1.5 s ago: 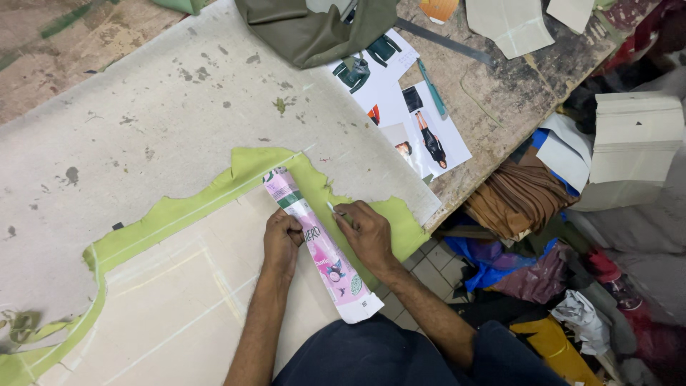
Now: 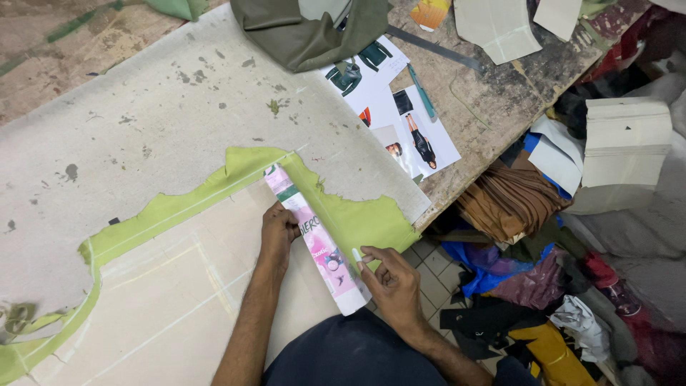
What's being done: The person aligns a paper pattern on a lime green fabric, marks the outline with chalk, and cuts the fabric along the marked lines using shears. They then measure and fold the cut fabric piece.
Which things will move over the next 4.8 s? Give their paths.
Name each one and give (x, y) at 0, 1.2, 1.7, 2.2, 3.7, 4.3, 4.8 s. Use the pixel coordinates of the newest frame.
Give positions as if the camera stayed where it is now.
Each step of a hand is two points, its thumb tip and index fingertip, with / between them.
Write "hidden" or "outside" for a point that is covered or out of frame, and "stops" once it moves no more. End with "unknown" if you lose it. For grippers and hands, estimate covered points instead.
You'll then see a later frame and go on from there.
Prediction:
pink printed card strip: (316, 238) (337, 246) (334, 232) (320, 231) stops
small white chalk: (357, 255) (336, 238) (354, 214) (330, 211) (327, 204) (322, 206) (378, 164)
left hand: (295, 215)/(305, 202) (332, 212)/(320, 206) (324, 209)/(323, 212) (312, 213)/(315, 209) (303, 205)/(308, 208) stops
right hand: (363, 267)/(364, 247) (344, 253)/(340, 238) (367, 223)/(363, 213) (349, 214)/(340, 209) (342, 209)/(331, 205) (342, 212)/(326, 209) (387, 176)/(382, 163)

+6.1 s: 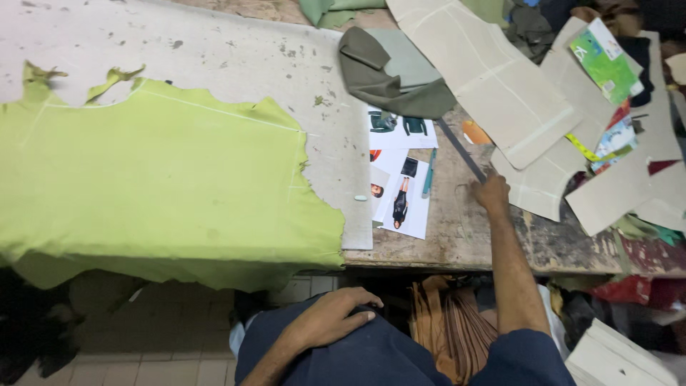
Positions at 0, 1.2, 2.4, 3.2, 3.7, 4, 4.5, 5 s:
steel ruler: (462, 150) (129, 168) (81, 143) (105, 153) (106, 156) (105, 159) (106, 158) (100, 157)
teal utility knife: (429, 174) (429, 174) (429, 174) (429, 174) (429, 174) (429, 174) (428, 161) (249, 118)
left hand: (372, 318)/(377, 307) (120, 179)/(89, 166) (67, 140)/(6, 124) (120, 155)/(56, 130) (122, 157)/(53, 138) (121, 161)/(49, 139) (124, 166)/(37, 142) (115, 165)/(18, 145)
right hand: (475, 178)/(490, 167) (195, 178)/(183, 170) (161, 165)/(160, 149) (214, 199)/(210, 178) (417, 178)/(434, 163) (425, 170)/(433, 163) (429, 168)/(437, 164) (276, 126)/(273, 121)

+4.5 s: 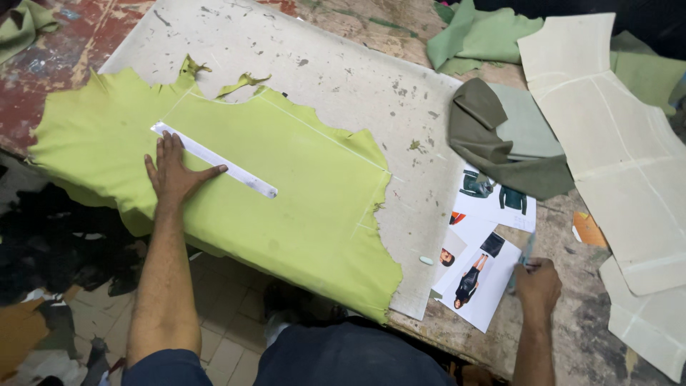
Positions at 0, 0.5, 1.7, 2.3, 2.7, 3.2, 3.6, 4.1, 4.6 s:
steel ruler: (214, 160) (206, 157) (199, 149) (201, 150) (206, 158) stops
teal utility knife: (524, 261) (371, 171) (177, 117) (297, 186) (308, 193) (312, 195) (358, 219) (434, 261) (363, 254)
left hand: (225, 172)/(171, 134) (219, 169)/(158, 133) (219, 162)/(158, 129) (218, 163)/(156, 129) (244, 180)/(224, 149) (301, 216)/(287, 182) (304, 218)/(290, 184) (294, 215)/(283, 187) (231, 192)/(210, 168)
right hand: (521, 265)/(532, 262) (367, 177)/(365, 170) (167, 122)/(154, 111) (288, 189)/(270, 177) (305, 196)/(288, 188) (313, 203)/(296, 193) (364, 227)/(345, 217) (438, 270)/(419, 252) (353, 262)/(354, 247)

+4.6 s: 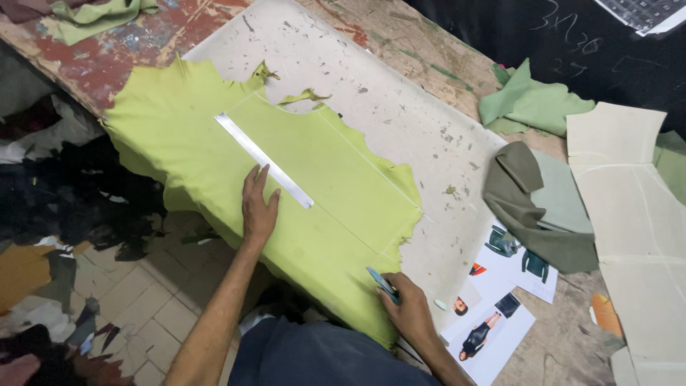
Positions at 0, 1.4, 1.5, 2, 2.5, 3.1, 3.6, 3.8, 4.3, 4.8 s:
steel ruler: (265, 161) (338, 137) (359, 128) (377, 112) stops
teal utility knife: (383, 284) (376, 186) (389, 179) (289, 114) (266, 89) (270, 93) (290, 103) (293, 105) (304, 103) (300, 90)
left hand: (277, 194)/(265, 168) (239, 73)/(226, 52) (248, 75)/(240, 59) (251, 72)/(244, 64) (250, 70)/(244, 63) (251, 70)/(244, 64) (250, 68)/(244, 61) (256, 77)/(257, 65) (267, 90)/(269, 84) (273, 91)/(269, 88)
right hand: (378, 290)/(381, 276) (364, 176)/(364, 177) (378, 168)/(379, 169) (295, 121)/(290, 104) (256, 83)/(256, 78) (263, 88)/(260, 81) (284, 102)/(278, 94) (285, 103)/(280, 97) (298, 107)/(290, 97) (291, 91)/(286, 89)

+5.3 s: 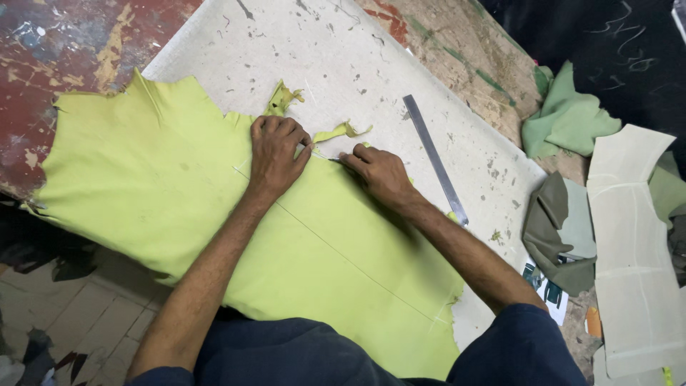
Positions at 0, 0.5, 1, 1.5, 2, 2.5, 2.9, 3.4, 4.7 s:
teal utility knife: (356, 163) (391, 162) (375, 167) (381, 178) (398, 204) (398, 202) (408, 216) (456, 271) (480, 383)
left hand: (309, 145)/(304, 140) (337, 161)/(326, 122) (352, 161)/(335, 120) (352, 161)/(338, 123) (368, 166)/(359, 154) (373, 163)/(363, 159) (369, 160)/(360, 156) (361, 154)/(353, 151) unknown
right hand: (356, 165)/(343, 154) (385, 162)/(384, 154) (370, 168)/(373, 163) (371, 171)/(367, 163) (392, 198)/(388, 189) (389, 198)/(388, 189) (403, 218)/(398, 201) (449, 269)/(445, 256) (474, 385)/(485, 378)

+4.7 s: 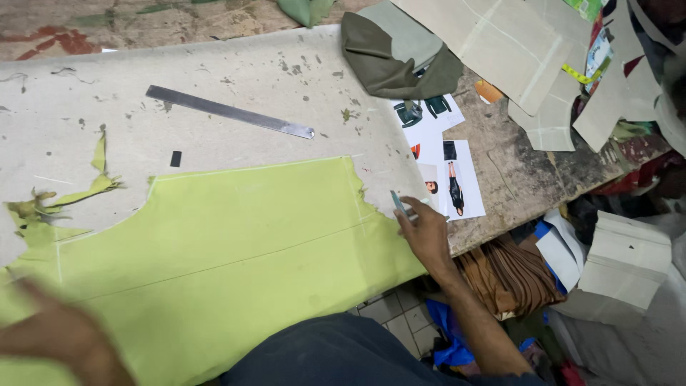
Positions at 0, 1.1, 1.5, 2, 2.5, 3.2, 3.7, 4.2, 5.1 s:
teal utility knife: (401, 207) (363, 201) (367, 204) (389, 218) (295, 204) (9, 289) outside (5, 247) (24, 264)
right hand: (398, 214)/(401, 200) (360, 207)/(360, 192) (367, 216)/(368, 201) (384, 226)/(386, 211) (289, 210)/(282, 198) (25, 288)/(7, 306) (33, 289)/(18, 300) (43, 276)/(27, 287) (37, 265)/(21, 258)

